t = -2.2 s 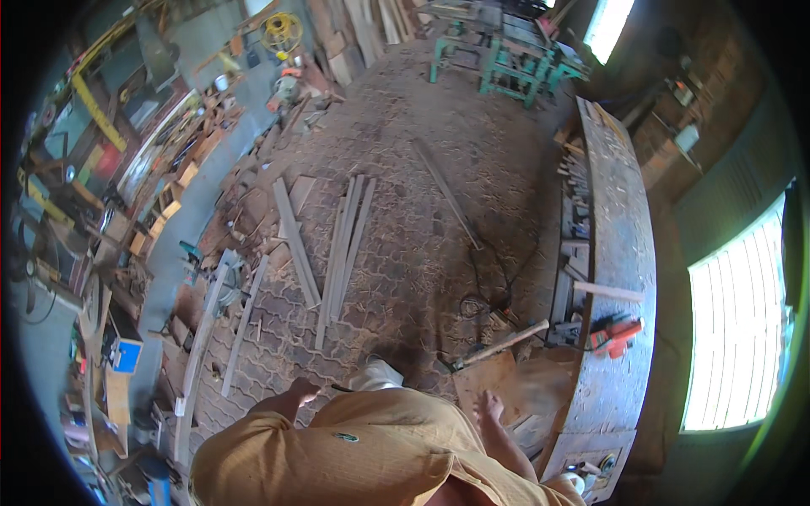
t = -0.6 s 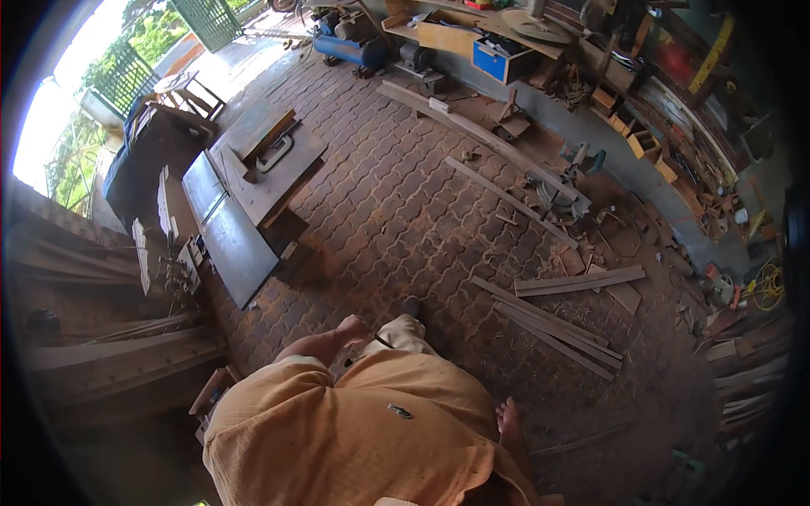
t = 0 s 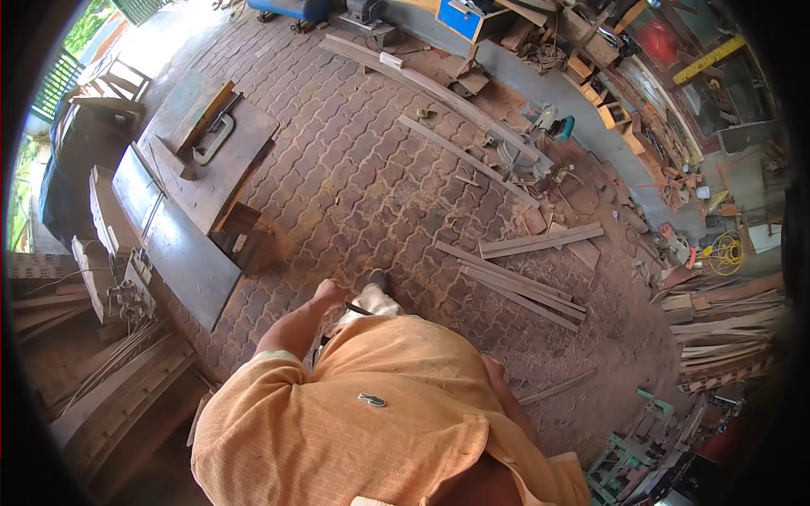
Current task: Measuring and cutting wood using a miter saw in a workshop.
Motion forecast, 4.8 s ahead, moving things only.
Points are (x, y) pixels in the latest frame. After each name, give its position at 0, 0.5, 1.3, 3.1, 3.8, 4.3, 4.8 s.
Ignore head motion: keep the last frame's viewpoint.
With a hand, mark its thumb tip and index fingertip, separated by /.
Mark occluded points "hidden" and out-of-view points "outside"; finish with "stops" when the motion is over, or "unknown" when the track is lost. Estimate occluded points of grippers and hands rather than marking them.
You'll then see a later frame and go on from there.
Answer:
metal C-clamp: (216, 138) (216, 138) (216, 138) (380, 18) (407, 27) (387, 57) (386, 58)
left hand: (349, 290)/(341, 292) (340, 269)/(333, 270) (264, 154)/(253, 157) (394, 54)/(383, 53) (405, 45)/(404, 53) (385, 62)/(384, 69) (386, 54)/(385, 59)
right hand: (482, 353)/(481, 354) (465, 324)/(467, 326) (466, 169)/(465, 172) (418, 85)/(410, 98) (409, 55)/(404, 61) (383, 85)/(378, 88) (370, 75)/(372, 82)

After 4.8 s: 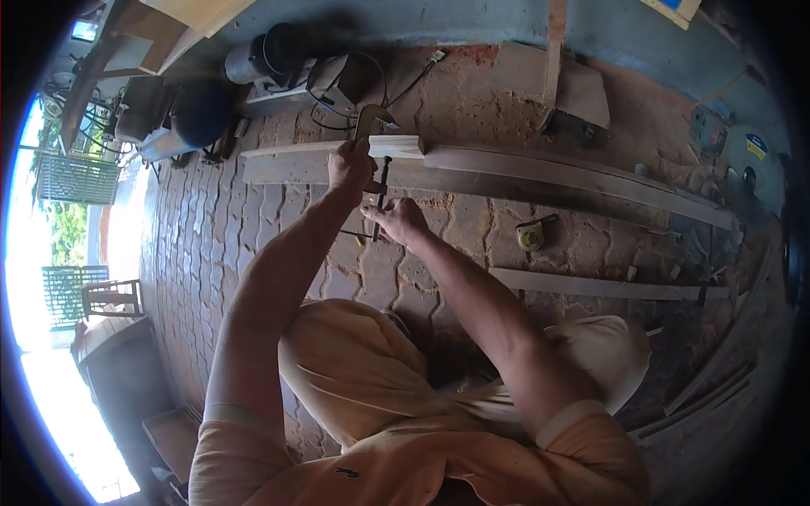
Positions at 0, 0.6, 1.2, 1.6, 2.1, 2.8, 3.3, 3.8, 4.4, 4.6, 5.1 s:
metal C-clamp: (372, 162) (381, 167) (377, 165) (378, 165) (379, 166) (350, 164) (357, 169) (361, 170) (361, 172) (363, 170) (367, 169)
left hand: (366, 141)/(371, 154) (375, 143)/(380, 157) (375, 143)/(377, 157) (376, 143)/(378, 157) (378, 143)/(378, 158) (339, 143)/(346, 153) (349, 147)/(357, 153) (350, 148)/(360, 155) (354, 147)/(362, 153) stops
right hand: (364, 214)/(381, 221) (374, 222)/(359, 223) (373, 246)/(378, 229) (375, 249)/(396, 227) (382, 239)/(406, 217) (347, 245)/(356, 216) (352, 244)/(352, 223) (364, 248)/(373, 230) (349, 255)/(352, 231) (360, 255)/(374, 227) (370, 245)/(395, 219)

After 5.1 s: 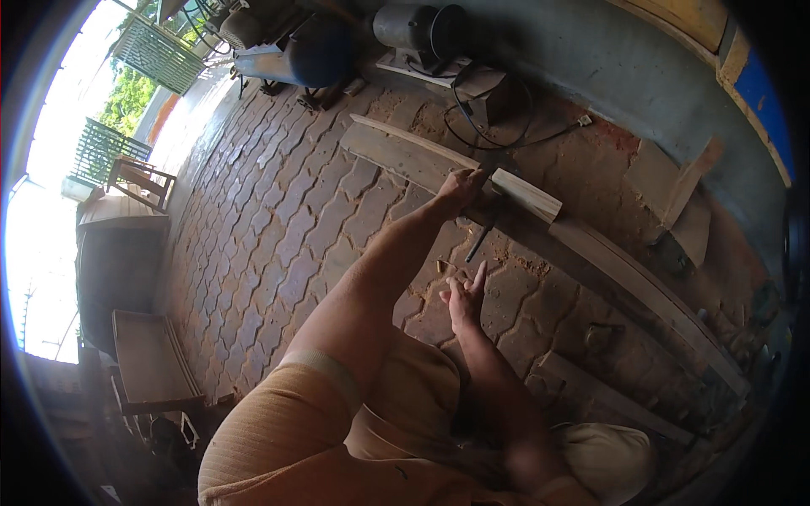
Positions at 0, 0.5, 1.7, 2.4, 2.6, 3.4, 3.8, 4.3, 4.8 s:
right hand: (451, 277)/(484, 261) (458, 273)/(490, 256) (435, 276)/(462, 248) (449, 276)/(476, 259) (433, 276)/(456, 248) (440, 275)/(472, 247) (439, 272)/(468, 251) (447, 267)/(483, 251) (435, 270)/(470, 244)

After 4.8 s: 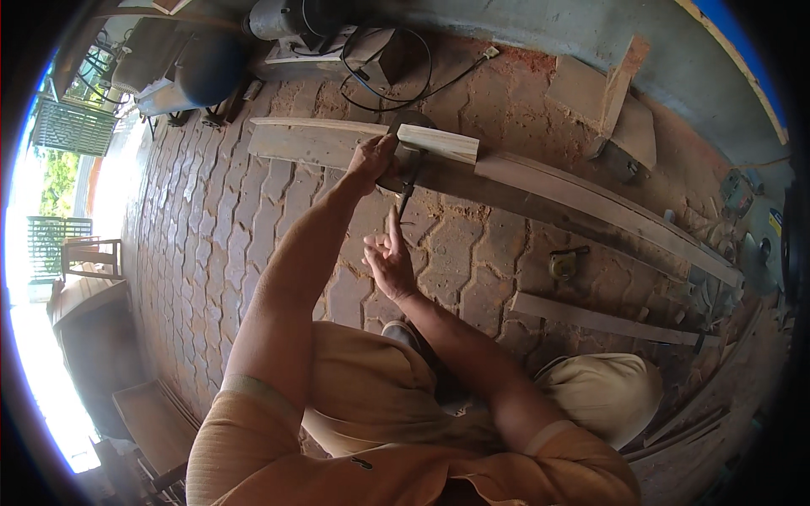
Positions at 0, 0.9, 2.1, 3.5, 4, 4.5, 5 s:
metal C-clamp: (402, 163) (401, 163) (399, 168) (391, 169) (384, 170) (395, 172) (400, 175)
right hand: (371, 247)/(399, 210) (367, 254)/(384, 216) (402, 211)/(382, 208) (389, 209)/(384, 212) (378, 217)/(385, 220) (395, 214)/(382, 214) (416, 215)/(393, 222)

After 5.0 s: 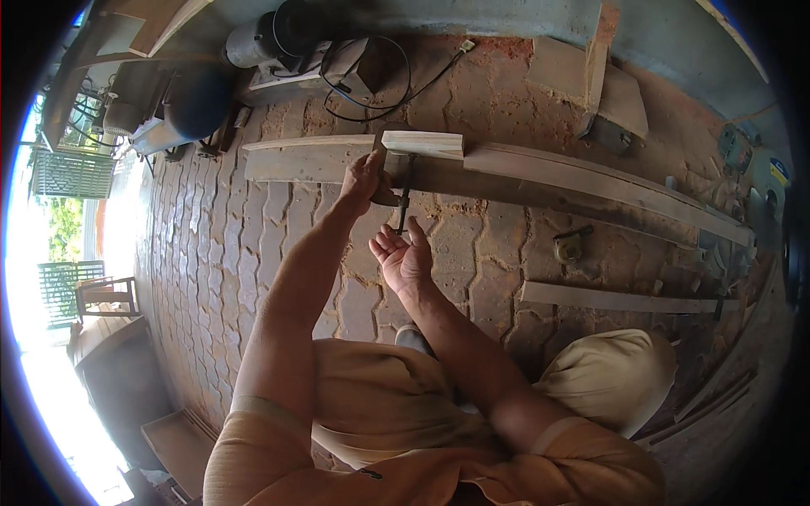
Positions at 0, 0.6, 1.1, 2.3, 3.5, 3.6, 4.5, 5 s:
left hand: (377, 151)/(388, 162) (378, 150)/(390, 160) (381, 149)/(390, 162) (381, 149)/(391, 161) (368, 148)/(374, 163) (368, 148)/(373, 163) (375, 155)/(356, 157) (558, 302)/(570, 276)
right hand: (413, 219)/(392, 228) (406, 227)/(414, 223) (418, 229)/(419, 223) (389, 237)/(412, 230) (382, 222)/(399, 214) (382, 223)/(397, 215) (616, 309)/(612, 289) (621, 307)/(617, 282)

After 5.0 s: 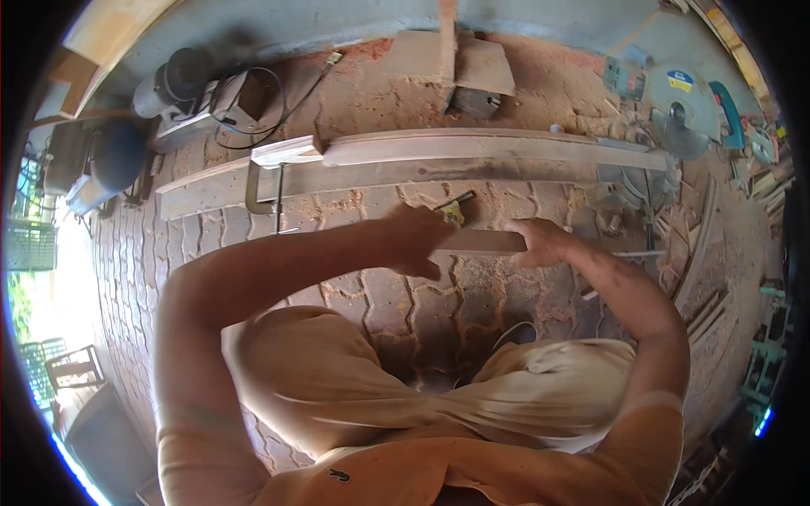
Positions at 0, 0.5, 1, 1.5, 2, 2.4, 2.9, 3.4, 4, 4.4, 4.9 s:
long wooden strip: (538, 243) (541, 226) (515, 157) (501, 151) (502, 146) (501, 149) (506, 160) (495, 169) (518, 163) (507, 153) (510, 147)
long wooden strip: (702, 240) (702, 240) (702, 240) (702, 240) (702, 240) (702, 240) (702, 240) (702, 240) (702, 240) (702, 240) (743, 240)
left hand: (435, 266)/(442, 238) (403, 214)/(403, 206) (389, 183)/(387, 171) (399, 229)/(392, 222) (397, 246)/(393, 235) (391, 217)/(388, 202) (441, 167)/(425, 129) (432, 176)/(418, 147) (411, 173)/(406, 134) (388, 166)/(381, 129) (543, 237)/(540, 219)
right hand: (522, 260)/(512, 237) (546, 237)/(538, 218) (523, 176)/(518, 146) (537, 163)/(533, 140) (541, 158)/(538, 136) (516, 161)/(511, 123) (510, 171)/(513, 137) (504, 173)/(515, 141) (613, 273)/(616, 253) (620, 355)/(637, 358) (634, 303)/(627, 307)

